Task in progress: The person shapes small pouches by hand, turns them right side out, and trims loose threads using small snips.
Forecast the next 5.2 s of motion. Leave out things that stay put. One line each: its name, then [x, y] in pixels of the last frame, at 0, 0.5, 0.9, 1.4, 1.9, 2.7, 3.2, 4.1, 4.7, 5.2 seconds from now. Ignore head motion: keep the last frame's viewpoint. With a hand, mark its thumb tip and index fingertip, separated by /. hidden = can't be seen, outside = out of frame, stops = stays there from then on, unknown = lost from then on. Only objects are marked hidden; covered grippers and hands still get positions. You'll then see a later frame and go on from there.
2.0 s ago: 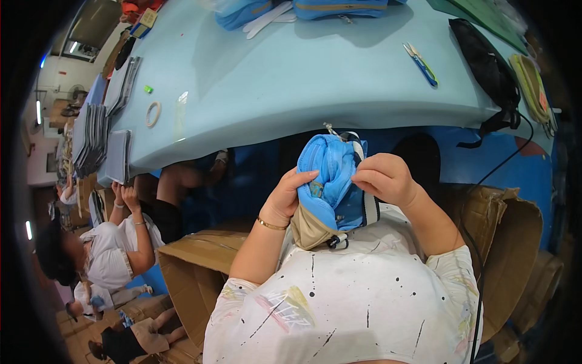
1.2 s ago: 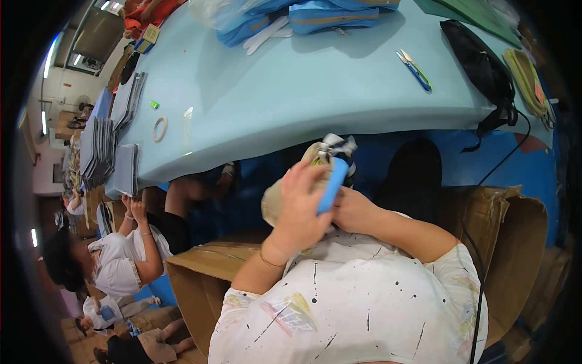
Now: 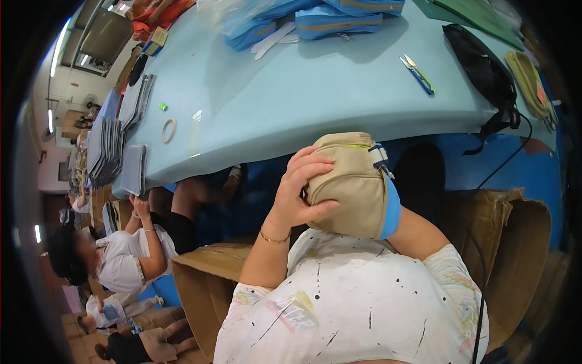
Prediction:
beige and blue pouch: [351, 186] [346, 190] [346, 193] [349, 189] [348, 188] [344, 181] [341, 162] [316, 178] [306, 181] [307, 179]
left hand: [339, 205]/[330, 169] [323, 197]/[325, 162] [323, 197]/[322, 165] [337, 193]/[329, 165] [328, 180]/[325, 165] [323, 178]/[313, 157] [368, 214]/[357, 173] [306, 189]/[307, 172] [282, 194]/[293, 183] [303, 196]/[299, 178]
right hand: [327, 203]/[314, 168] [338, 191]/[320, 167] [345, 177]/[324, 169] [348, 168]/[326, 167] [351, 167]/[330, 164] [349, 161]/[326, 156] [328, 160]/[316, 153] [328, 179]/[322, 181] [320, 203]/[319, 189] [323, 200]/[324, 184]

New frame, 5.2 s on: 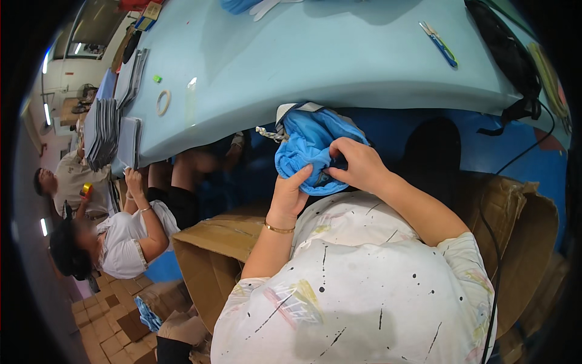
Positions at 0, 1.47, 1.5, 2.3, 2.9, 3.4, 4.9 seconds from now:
left hand: [310, 167]/[305, 146] [300, 155]/[298, 145] [299, 154]/[298, 145] [310, 178]/[310, 153] [293, 172]/[304, 154] [295, 179]/[297, 152] [294, 180]/[299, 137]
right hand: [332, 172]/[334, 155] [333, 165]/[327, 170] [333, 164]/[326, 169] [334, 175]/[334, 173] [323, 195]/[325, 188] [326, 170]/[326, 165] [330, 162]/[332, 163]

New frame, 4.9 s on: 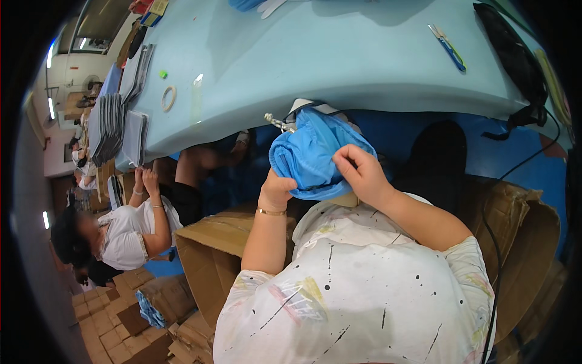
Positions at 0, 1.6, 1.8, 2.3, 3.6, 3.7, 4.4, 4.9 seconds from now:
beige and blue pouch: [317, 153] [318, 145] [313, 126] [332, 116] [383, 155] [383, 155] [372, 159] [359, 143]
left hand: [296, 180]/[303, 137] [338, 174]/[331, 151] [376, 189]/[369, 151] [355, 159]/[362, 137] [378, 166]/[376, 125] [377, 168]/[376, 127] [361, 153]/[356, 120] [335, 147]/[318, 121]
right hand: [334, 163]/[336, 164] [345, 158]/[345, 153] [352, 156]/[345, 143] [347, 158]/[348, 130] [377, 148]/[362, 128] [378, 147]/[364, 128] [374, 135]/[359, 129] [363, 111]/[336, 113]

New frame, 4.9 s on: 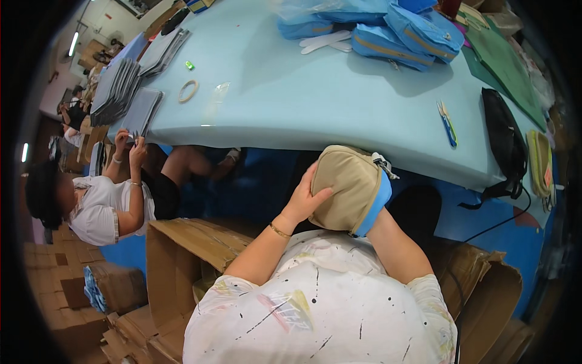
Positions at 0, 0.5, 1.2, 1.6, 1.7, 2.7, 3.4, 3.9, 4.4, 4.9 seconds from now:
beige and blue pouch: [350, 189] [325, 175] [324, 98] [307, 97] [309, 101] [318, 136] [314, 154] [207, 153] [209, 153] [338, 96]
left hand: [328, 187]/[319, 161] [300, 160]/[303, 152] [340, 51]/[343, 41] [302, 138]/[302, 130] [282, 123]/[289, 116] [271, 121]/[301, 90] [220, 136]/[277, 91] [153, 127]/[188, 82] [154, 111]/[177, 63] [307, 93]/[313, 86]
right hand: [361, 163]/[338, 159] [356, 176]/[347, 170] [341, 132]/[346, 124] [341, 152]/[346, 133] [348, 161]/[351, 138] [368, 114]/[347, 111] [368, 140]/[349, 120] [293, 222]/[270, 214] [285, 220]/[262, 218] [399, 107]/[400, 98]

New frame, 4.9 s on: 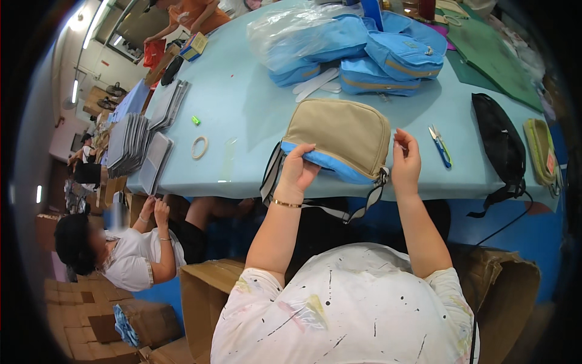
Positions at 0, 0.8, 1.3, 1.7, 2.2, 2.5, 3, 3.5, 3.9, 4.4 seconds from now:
roll of white tape: [199, 147] [199, 147] [199, 147] [199, 147] [199, 147] [199, 147] [199, 147] [199, 147] [202, 154] [343, 176]
white plastic strip: [316, 84] [316, 84] [314, 82] [316, 81] [320, 76] [362, 144] [318, 80] stops
left hand: [307, 143]/[312, 134] [291, 93]/[284, 87] [298, 98]/[291, 97] [295, 92]/[296, 95] [292, 103]/[295, 100] [330, 163]/[333, 162] [297, 87]/[297, 91] [287, 92]/[276, 93] [210, 155]/[204, 155] [344, 206]/[348, 197]
right hand: [392, 142]/[392, 132] [389, 166]/[387, 168] [387, 165]/[385, 169] [387, 164]/[385, 168] [391, 159]/[387, 159] [397, 156]/[394, 148] [388, 157]/[386, 154] [396, 160]/[392, 158] [390, 159]/[388, 157] [384, 188]/[378, 173]

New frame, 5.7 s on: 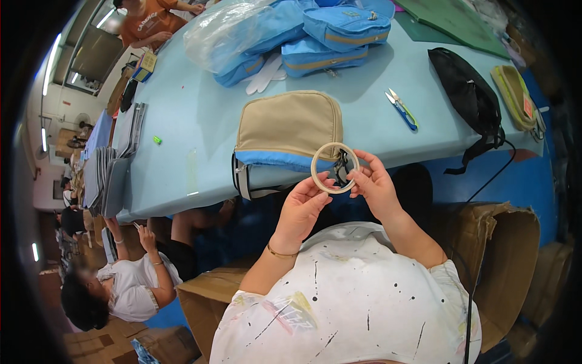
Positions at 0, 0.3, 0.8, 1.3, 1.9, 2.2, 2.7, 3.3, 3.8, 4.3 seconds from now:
beige and blue pouch: [288, 130] [288, 130] [288, 130] [288, 130] [288, 130] [288, 130] [272, 151] [275, 162] [278, 167] [276, 169]
roll of white tape: [335, 167] [334, 169] [331, 184] [328, 186] [324, 189] [376, 99] [318, 112] [312, 124] [322, 127] [321, 125]
left hand: [321, 193]/[324, 173] [327, 197]/[328, 176] [316, 197]/[317, 180] [304, 192]/[314, 189] [300, 183]/[309, 177] [263, 165]/[260, 162] [268, 166]/[254, 164] [294, 179]/[290, 161] [303, 162]/[308, 152] [294, 158]/[304, 151]
right hand: [355, 172]/[354, 154] [353, 177]/[353, 156] [351, 181]/[346, 168] [345, 196]/[338, 183] [343, 200]/[334, 188] [370, 130]/[372, 121] [312, 129]/[317, 125] [322, 133]/[317, 130] [323, 150]/[327, 145] [320, 149]/[329, 145]

